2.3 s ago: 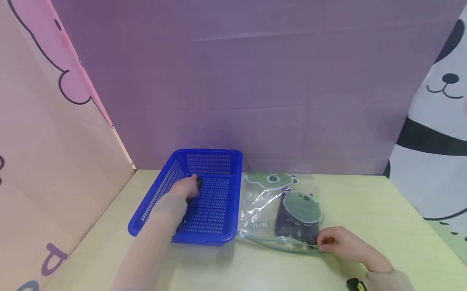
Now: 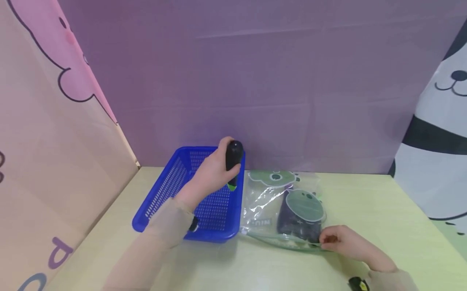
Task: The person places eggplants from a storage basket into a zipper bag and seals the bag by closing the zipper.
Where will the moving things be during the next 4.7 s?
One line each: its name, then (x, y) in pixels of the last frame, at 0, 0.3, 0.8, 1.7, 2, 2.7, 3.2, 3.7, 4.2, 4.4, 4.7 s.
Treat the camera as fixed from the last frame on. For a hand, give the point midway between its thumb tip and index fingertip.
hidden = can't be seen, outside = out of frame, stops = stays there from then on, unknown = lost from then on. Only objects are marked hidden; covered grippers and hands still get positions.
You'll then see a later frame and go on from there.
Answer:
dark purple eggplant with green stem: (233, 162) (235, 163) (238, 168) (244, 180) (250, 190) (255, 200) (260, 207) (262, 213) (263, 218) (262, 220) (262, 222)
left hand: (237, 153) (237, 154) (238, 156) (241, 171) (244, 181) (248, 189) (253, 195) (255, 200) (257, 205) (259, 207) (261, 211)

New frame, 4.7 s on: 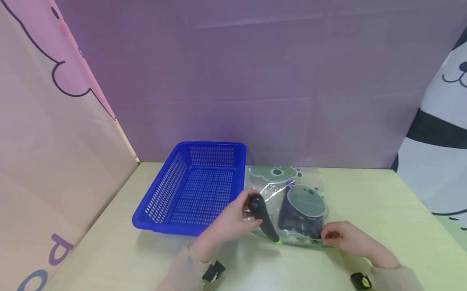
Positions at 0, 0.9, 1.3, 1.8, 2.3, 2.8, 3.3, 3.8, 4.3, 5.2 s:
dark purple eggplant with green stem: (263, 219) (261, 228) (262, 232) (267, 234) (262, 242) (265, 242) (264, 242) (266, 243) stops
left hand: (262, 208) (265, 229) (266, 234) (263, 234) (264, 241) (264, 241) (262, 242) (268, 251) (269, 256) (268, 265)

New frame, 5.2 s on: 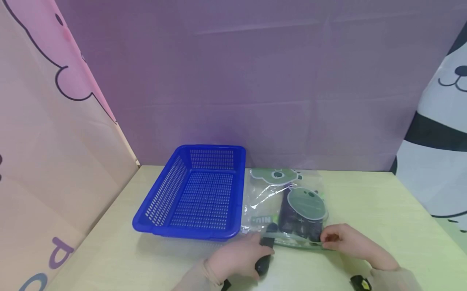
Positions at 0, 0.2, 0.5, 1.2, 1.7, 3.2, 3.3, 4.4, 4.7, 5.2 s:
dark purple eggplant with green stem: (266, 247) (267, 245) (268, 242) (270, 237) (273, 231) (273, 212) (273, 212) (274, 209) (274, 210) (279, 214)
left hand: (268, 268) (268, 266) (269, 263) (269, 255) (273, 240) (282, 227) (282, 227) (285, 226) (284, 223) (264, 216)

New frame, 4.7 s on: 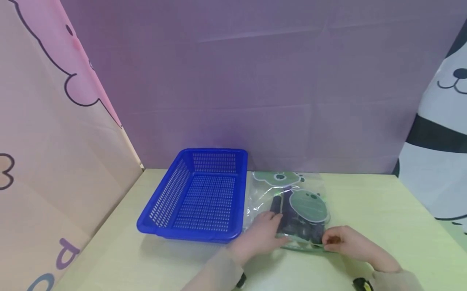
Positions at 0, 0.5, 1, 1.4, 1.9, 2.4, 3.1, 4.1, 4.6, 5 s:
dark purple eggplant with green stem: (275, 211) (287, 214) stops
left hand: (286, 225) (266, 217) (255, 223) (255, 224) (252, 220) (260, 225) (266, 219) (255, 218) stops
right hand: (324, 248) (324, 248) (326, 244) (334, 238) (339, 242) (341, 243) (343, 241) (347, 240) (340, 232) (309, 227)

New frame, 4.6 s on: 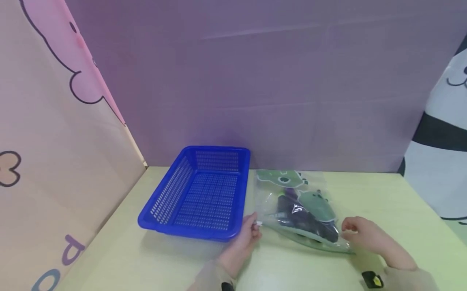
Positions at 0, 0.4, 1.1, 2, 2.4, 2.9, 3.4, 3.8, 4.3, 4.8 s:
right hand: (342, 233) (310, 226) (266, 226) (263, 228) (262, 227) (264, 227) (271, 229) (274, 231) (279, 234) (285, 237)

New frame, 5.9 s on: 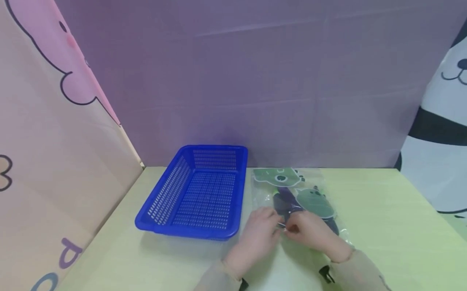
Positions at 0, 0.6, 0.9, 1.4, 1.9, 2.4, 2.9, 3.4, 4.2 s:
left hand: (283, 226) (272, 226) (270, 226) (267, 229) (266, 229) (266, 232) stops
right hand: (287, 231) (286, 230) (288, 230) (298, 236) (307, 239) (316, 241) (326, 243) (332, 243) (338, 243)

